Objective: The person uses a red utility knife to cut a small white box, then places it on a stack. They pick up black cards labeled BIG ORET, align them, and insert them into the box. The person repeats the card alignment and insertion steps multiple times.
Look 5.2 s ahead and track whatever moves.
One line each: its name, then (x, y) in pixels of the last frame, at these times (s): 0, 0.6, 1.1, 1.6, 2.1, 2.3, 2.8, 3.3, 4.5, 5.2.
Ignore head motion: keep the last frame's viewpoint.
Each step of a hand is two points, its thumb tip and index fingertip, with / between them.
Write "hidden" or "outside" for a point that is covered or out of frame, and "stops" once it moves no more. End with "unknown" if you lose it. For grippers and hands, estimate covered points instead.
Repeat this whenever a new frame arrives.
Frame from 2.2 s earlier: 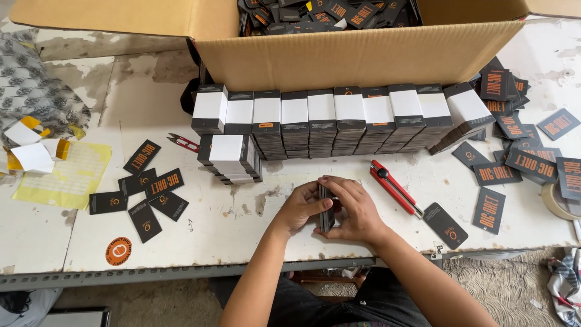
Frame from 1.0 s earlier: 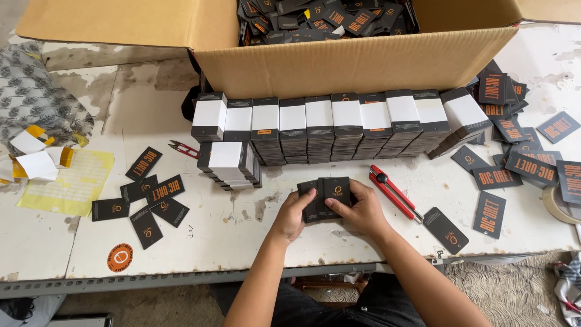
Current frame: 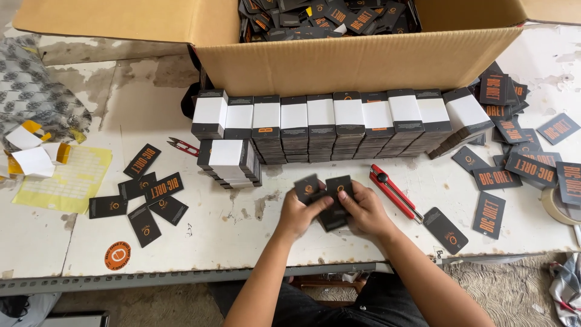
stack of black cards: (328, 200) (328, 201) (330, 195) (328, 194) (327, 191) (327, 195) (323, 214) (328, 213) (349, 261) (312, 231)
left hand: (335, 202)/(326, 190) (342, 220)/(334, 201) (313, 195)/(327, 189) (316, 194)/(324, 195) (300, 188)/(309, 190) (326, 196)/(336, 196) (333, 200)/(347, 197) (312, 192)/(340, 224) (363, 261)/(370, 240) (306, 226)/(324, 216)
right hand: (336, 193)/(336, 198) (334, 193)/(337, 188) (342, 192)/(344, 188) (338, 191)/(345, 189) (337, 190)/(338, 188) (331, 196)/(336, 188) (303, 246)/(319, 185) (345, 200)/(351, 172) (340, 279)/(343, 232) (486, 182)/(502, 171)

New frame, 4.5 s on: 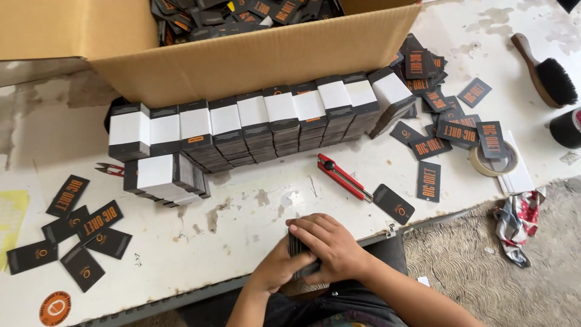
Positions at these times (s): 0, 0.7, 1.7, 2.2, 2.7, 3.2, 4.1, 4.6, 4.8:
stack of black cards: (303, 255) (259, 234) (264, 229) (290, 237) (279, 246) (281, 224) (273, 232) (276, 235) (281, 242)
black BIG ORET card: (429, 147) (429, 147) (289, 217) hidden hidden hidden hidden hidden hidden
black BIG ORET card: (428, 182) (428, 182) (428, 182) (428, 182) (428, 182) (428, 182) (293, 230) (290, 230) (290, 237)
left hand: (317, 251)/(322, 229) (251, 231)/(271, 216) (277, 227)/(279, 215) (288, 234)/(301, 223) (287, 241)/(299, 246) (301, 240)/(298, 209) (287, 251)/(292, 212) (293, 259)/(299, 223) (295, 266)/(303, 229)
right hand: (297, 275)/(290, 229) (417, 152)/(430, 139) (298, 229)/(305, 225) (291, 220)/(288, 206) (272, 278)/(287, 243) (348, 202)/(358, 184) (299, 244)/(295, 242) (293, 260)/(296, 243) (285, 264)/(295, 247)

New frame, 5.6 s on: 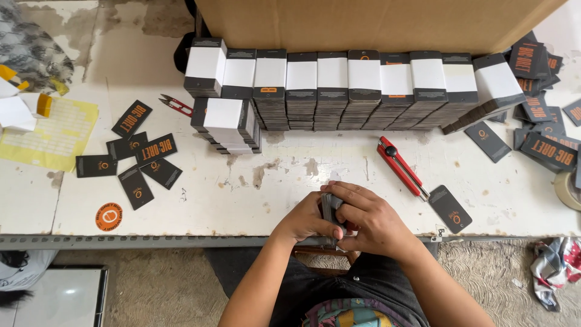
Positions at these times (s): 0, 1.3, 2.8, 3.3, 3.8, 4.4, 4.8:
stack of black cards: (330, 218) (324, 194) (331, 200) (338, 209) (342, 212) (338, 218) (340, 212)
black BIG ORET card: (488, 142) (485, 155) hidden hidden hidden hidden hidden
left hand: (348, 244)/(346, 219) (334, 188)/(336, 182) (337, 199)/(344, 184) (347, 214)/(350, 201) (344, 214)/(350, 206) (345, 199)/(351, 212) (353, 233)/(354, 208)
right hand: (332, 236)/(345, 224) (502, 168)/(498, 166) (330, 237)/(336, 195) (331, 238)/(347, 207) (328, 243)/(350, 210) (327, 249)/(347, 216) (329, 242)/(353, 207)

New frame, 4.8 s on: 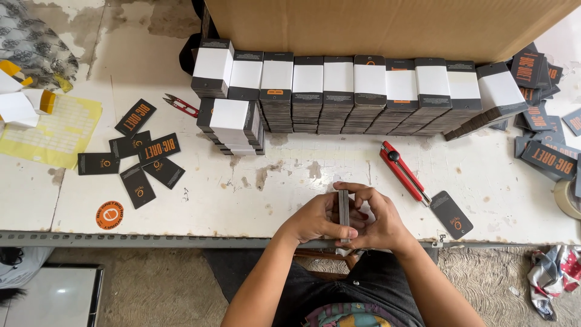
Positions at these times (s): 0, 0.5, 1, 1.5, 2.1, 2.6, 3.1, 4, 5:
stack of black cards: (344, 215) (344, 217) (347, 216) (345, 215) (336, 207) (341, 210) (340, 209) (332, 211) (335, 210)
small bunch of black cards: hidden hidden (538, 116) (538, 116) (538, 116) (540, 113) (524, 125) (363, 204) (371, 208)
left hand: (356, 236)/(357, 211) (347, 201)/(359, 198) (351, 196)/(356, 201) (353, 204)/(359, 197) (347, 215)/(353, 199) (351, 215)/(357, 203) (349, 214)/(355, 201) (342, 214)/(345, 196) (340, 215)/(343, 199)
right hand: (333, 244)/(357, 210) (329, 244)/(356, 197) (333, 246)/(358, 197) (332, 244)/(359, 198) (456, 170)/(458, 176) (485, 128)/(496, 140) (532, 127)/(527, 150) (367, 212)/(369, 209) (371, 212)/(375, 205)

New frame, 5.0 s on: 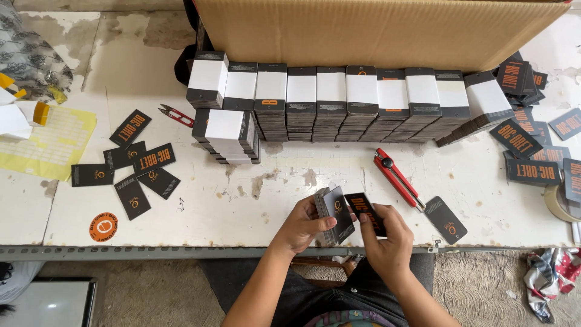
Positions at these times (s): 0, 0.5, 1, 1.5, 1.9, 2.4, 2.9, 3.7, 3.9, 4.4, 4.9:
stack of black cards: (330, 216) (327, 218) (334, 226) (335, 221) (338, 224) (331, 225) (329, 219) (332, 219) (330, 220) (335, 240) (336, 237)
black BIG ORET card: (516, 139) (516, 139) (516, 139) (516, 139) (516, 139) (516, 139) (516, 139) (471, 182) (470, 185) (325, 202) (178, 176)
left hand: (335, 221)/(338, 205) (336, 224)/(343, 201) (342, 231)/(348, 211) (347, 232)/(350, 210) (346, 230)/(347, 212) (343, 234)/(349, 212) (343, 221)/(353, 206) (347, 225)/(355, 208) (344, 225)/(354, 207) (337, 268)/(357, 244) (341, 259)/(359, 242)
right hand: (366, 217)/(369, 210) (321, 253)/(338, 201) (334, 258)/(334, 194) (333, 259)/(337, 191) (323, 259)/(331, 194) (320, 257)/(326, 197) (523, 144)/(541, 130) (477, 183)/(469, 190) (479, 193)/(481, 194) (323, 200)/(322, 189) (359, 189)/(362, 203)

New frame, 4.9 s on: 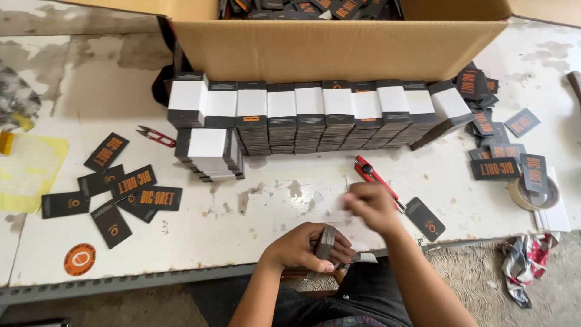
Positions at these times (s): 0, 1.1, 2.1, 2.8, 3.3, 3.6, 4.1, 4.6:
stack of black cards: (325, 245) (318, 231) (319, 228) (322, 230) (322, 226) (310, 222) (315, 220) (316, 221)
small bunch of black cards: (495, 169) (457, 169) hidden hidden hidden hidden hidden hidden
left hand: (332, 267)/(348, 248) (331, 232)/(340, 217) (336, 234)/(332, 210) (337, 232)/(332, 211) (339, 235)/(337, 215) (326, 228)/(334, 209) (330, 227)/(337, 207) (332, 228)/(337, 209)
right hand: (344, 197)/(347, 211) (456, 168)/(464, 162) (327, 260)/(325, 212) (310, 257)/(311, 202) (308, 253)/(312, 199) (457, 184)/(436, 172) (457, 110)/(471, 104) (466, 116)/(470, 106)

